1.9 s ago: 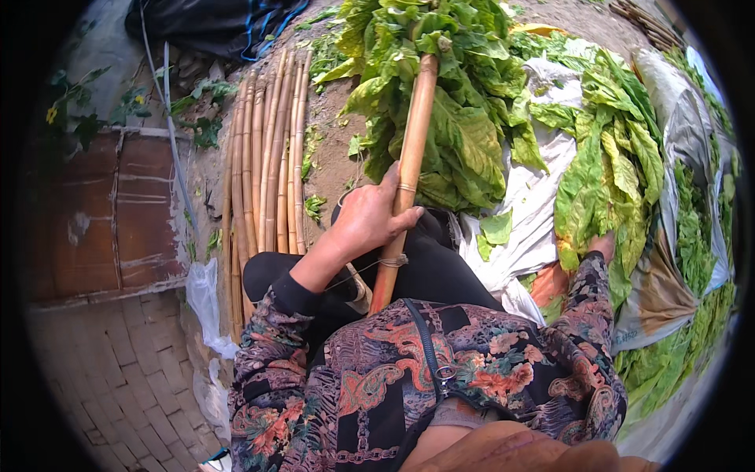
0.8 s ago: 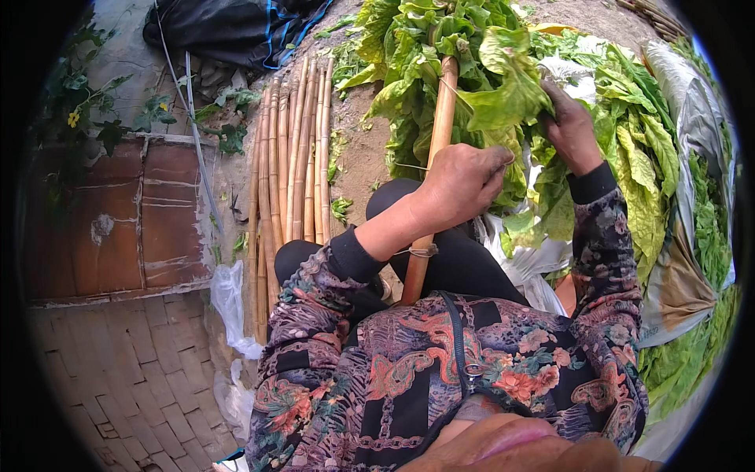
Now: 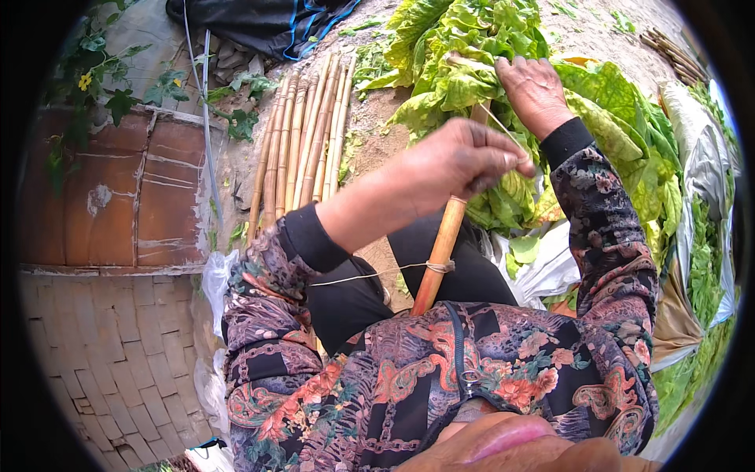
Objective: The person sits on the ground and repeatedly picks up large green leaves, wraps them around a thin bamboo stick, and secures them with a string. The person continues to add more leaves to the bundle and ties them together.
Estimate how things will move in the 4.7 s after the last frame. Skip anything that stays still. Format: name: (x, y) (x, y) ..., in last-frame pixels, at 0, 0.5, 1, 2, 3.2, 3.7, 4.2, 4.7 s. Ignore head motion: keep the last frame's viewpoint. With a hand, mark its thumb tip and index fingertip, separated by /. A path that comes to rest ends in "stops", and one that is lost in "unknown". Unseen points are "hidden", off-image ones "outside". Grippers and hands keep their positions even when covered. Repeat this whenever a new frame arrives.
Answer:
thin string: (501, 127) (403, 88) (417, 205) (487, 147) (491, 140) (493, 142) (498, 138) (501, 123)
bunch of large green leaves: (554, 100) (507, 124) (511, 136) (508, 150) stops
bunch of large green leaves: hidden hidden hidden (611, 161) (604, 187) (612, 198) (614, 198) (551, 194)
left hand: (517, 168)/(528, 169) (405, 78)/(407, 78) (416, 114)/(418, 112) (494, 186)/(497, 180) (501, 175)/(503, 172) (500, 182)/(505, 176) (511, 181)/(512, 171) (527, 144)/(528, 151)
right hand: (515, 79)/(508, 70) (508, 120)/(490, 96) (481, 131)/(505, 101) (634, 267)/(654, 242) (628, 183)/(627, 191) (640, 172)/(632, 173) (624, 201)/(630, 202) (587, 229)/(588, 195)

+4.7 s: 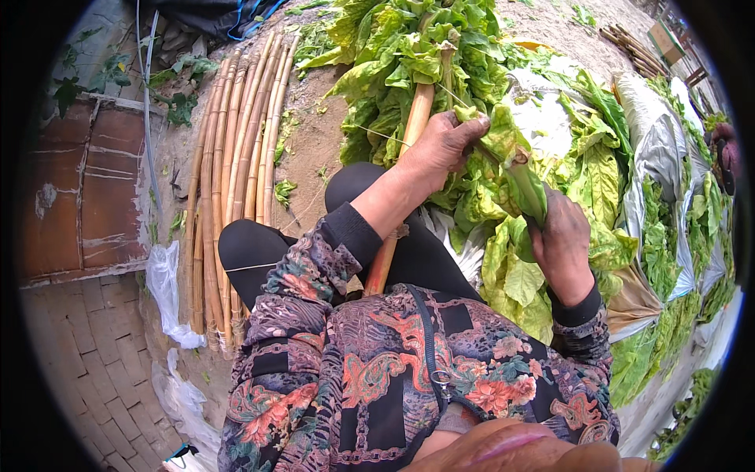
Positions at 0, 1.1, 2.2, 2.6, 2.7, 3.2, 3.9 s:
thin string: (454, 100) (414, 96) (416, 86) (451, 128) (458, 135) stops
bunch of large green leaves: (525, 189) (500, 145) (467, 101) (393, 100) (388, 84) stops
left hand: (484, 124)/(484, 133) (417, 128)/(410, 113) (405, 95)/(406, 92) (476, 183)/(476, 180) (479, 190)/(481, 187) stops
right hand: (550, 219)/(553, 184) (509, 153)/(504, 134) (436, 123)/(436, 112) (399, 107)/(406, 91) (436, 137)/(437, 123) (447, 185)/(441, 170) (445, 197)/(441, 194)

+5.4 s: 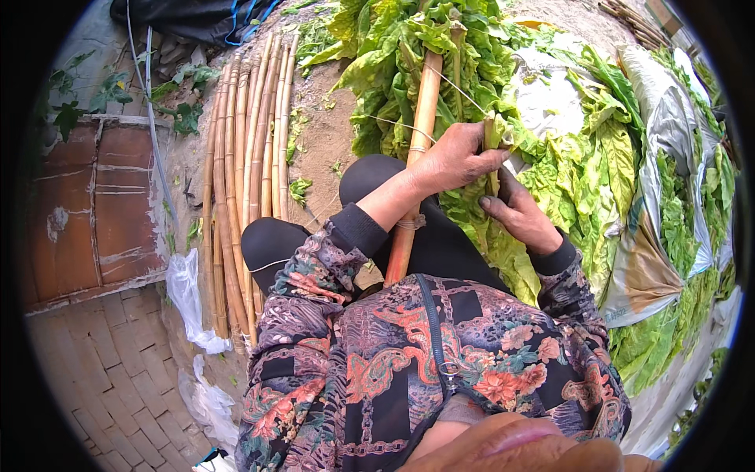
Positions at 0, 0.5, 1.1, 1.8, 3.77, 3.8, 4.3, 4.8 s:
thin string: (458, 91) (394, 67) (406, 100) (439, 109) (472, 92) (470, 91) (384, 215) (388, 225)
bunch of large green leaves: (495, 183) (489, 92) (479, 105) (483, 136) (483, 136) (483, 136) hidden hidden
bunch of large green leaves: hidden hidden hidden (591, 201) (631, 294) (628, 294) (573, 277) (569, 264)
left hand: (505, 160)/(501, 150) (410, 55)/(406, 56) (407, 88)/(409, 96) (448, 131)/(446, 138) (483, 114)/(476, 115) (481, 113)/(474, 113) (456, 107)/(453, 113) (459, 111)/(455, 116)
right hand: (488, 201)/(489, 158) (461, 87)/(447, 69) (414, 136)/(449, 103) (582, 194)/(607, 197) (646, 260)/(646, 254) (644, 259)/(644, 253) (549, 310)/(557, 303) (559, 258)/(562, 255)

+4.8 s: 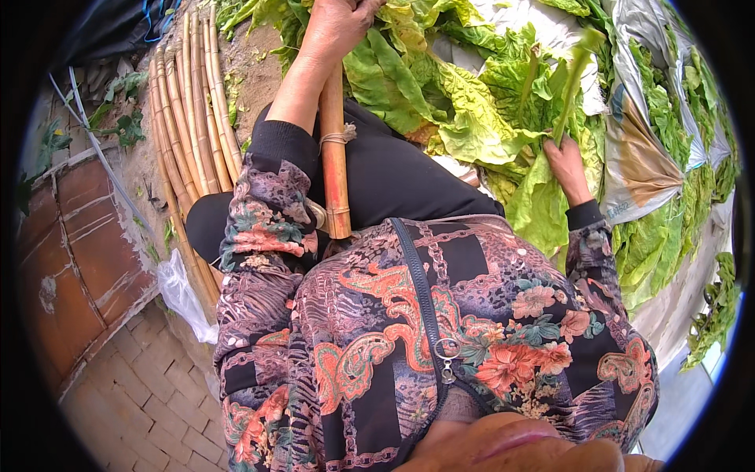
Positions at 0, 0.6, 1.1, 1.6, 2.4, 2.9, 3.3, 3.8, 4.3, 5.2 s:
thin string: (335, 137) outside (321, 31) (344, 132) (340, 150) (304, 38) (305, 45) outside (340, 20) (339, 11)
bunch of large green leaves: (554, 147) (496, 109) (439, 71) (443, 70) (434, 74) (414, 33) (412, 39) (430, 19) outside outside
left hand: outside/(378, 5) (411, 8)/(400, 1) (423, 15)/(416, 10) (420, 20)/(416, 4) outside (426, 11)/outside (421, 6)/outside (353, 17)/(335, 7) (327, 60)/(330, 57) (335, 85)/(345, 80)
right hand: (542, 142)/(545, 140) (508, 100)/(507, 89) (477, 102)/(464, 68) (488, 94)/(468, 70) (469, 160)/(468, 147) (429, 30)/(428, 9) (412, 40)/(416, 15) (439, 36)/(438, 17) (371, 37)/(368, 33) outside

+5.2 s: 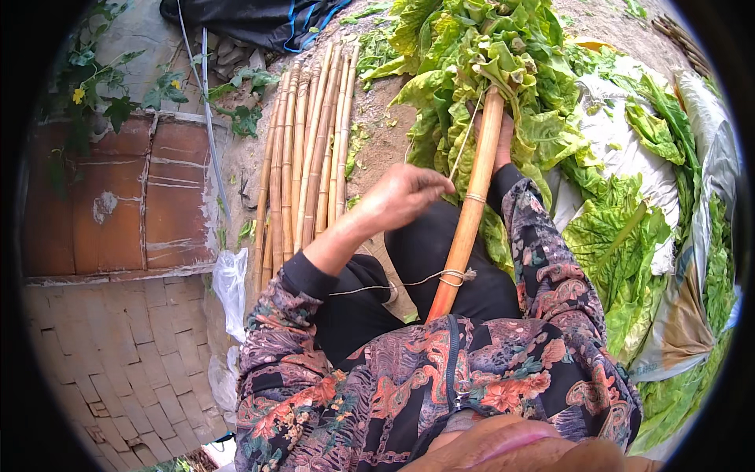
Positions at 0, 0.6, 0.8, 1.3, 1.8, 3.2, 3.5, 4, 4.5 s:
thin string: (466, 136) (517, 189) (514, 187) (533, 188) (552, 168) (414, 147) (471, 127) (444, 118) (438, 136)
bunch of large green leaves: (519, 118) (533, 158) (533, 158) (533, 158) (533, 158) hidden hidden hidden hidden
bunch of large green leaves: (613, 242) (607, 266) (607, 264) (596, 265) (598, 327) (533, 205) (513, 194) (532, 143) (537, 171)
left hand: (449, 194)/(456, 192) (514, 258)/(514, 260) (511, 255)/(512, 258) (546, 281)/(563, 254) (595, 283)/(600, 225) (385, 179)/(399, 163) (459, 104)/(459, 97) (437, 124)/(440, 119) (420, 143)/(424, 148)
right hand: (477, 105)/(479, 102) (630, 250)/(648, 247) (634, 226)/(662, 224) (622, 238)/(636, 232) (604, 284)/(621, 266) (559, 166)/(563, 120) (518, 145)/(489, 120) (504, 140)/(514, 127) (497, 161)/(511, 133)

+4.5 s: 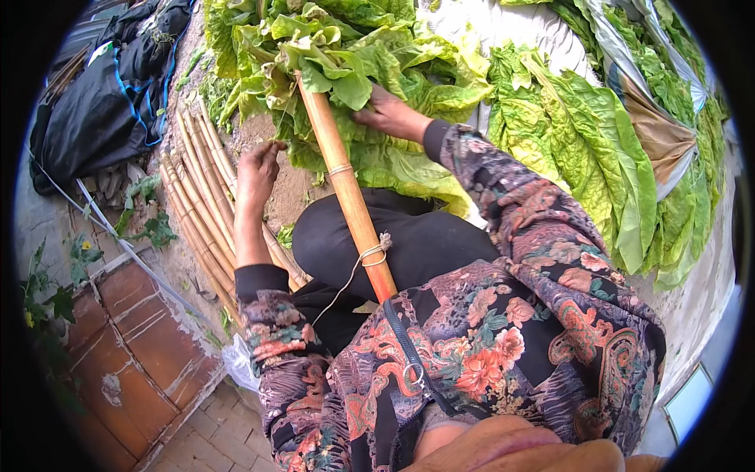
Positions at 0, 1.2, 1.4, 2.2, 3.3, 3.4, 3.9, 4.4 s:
thin string: (289, 130) (299, 140) (309, 159) (386, 134) (378, 128) (377, 130) (378, 131) (377, 115)
bunch of large green leaves: (377, 94) (336, 91) hidden hidden hidden hidden hidden hidden
bunch of large green leaves: (525, 136) (431, 144) (388, 131) (419, 148) (466, 158) stops
bunch of large green leaves: (602, 153) (602, 153) (602, 153) (602, 153) (592, 124) (594, 122) (552, 92) (563, 100)
left hand: (277, 148)/(285, 149) (307, 157)/(304, 149) (308, 194)/(308, 190) (411, 163)/(410, 153) (408, 160)/(404, 139) (407, 161)/(403, 140) (410, 162)/(405, 140) (426, 153)/(405, 127)
right hand: (354, 111)/(352, 77) (451, 133)/(431, 123) (381, 132)/(366, 126) (352, 134)/(339, 117) (520, 96)/(525, 86) (536, 90)/(545, 78) (528, 79)/(539, 76) (555, 91)/(554, 78)

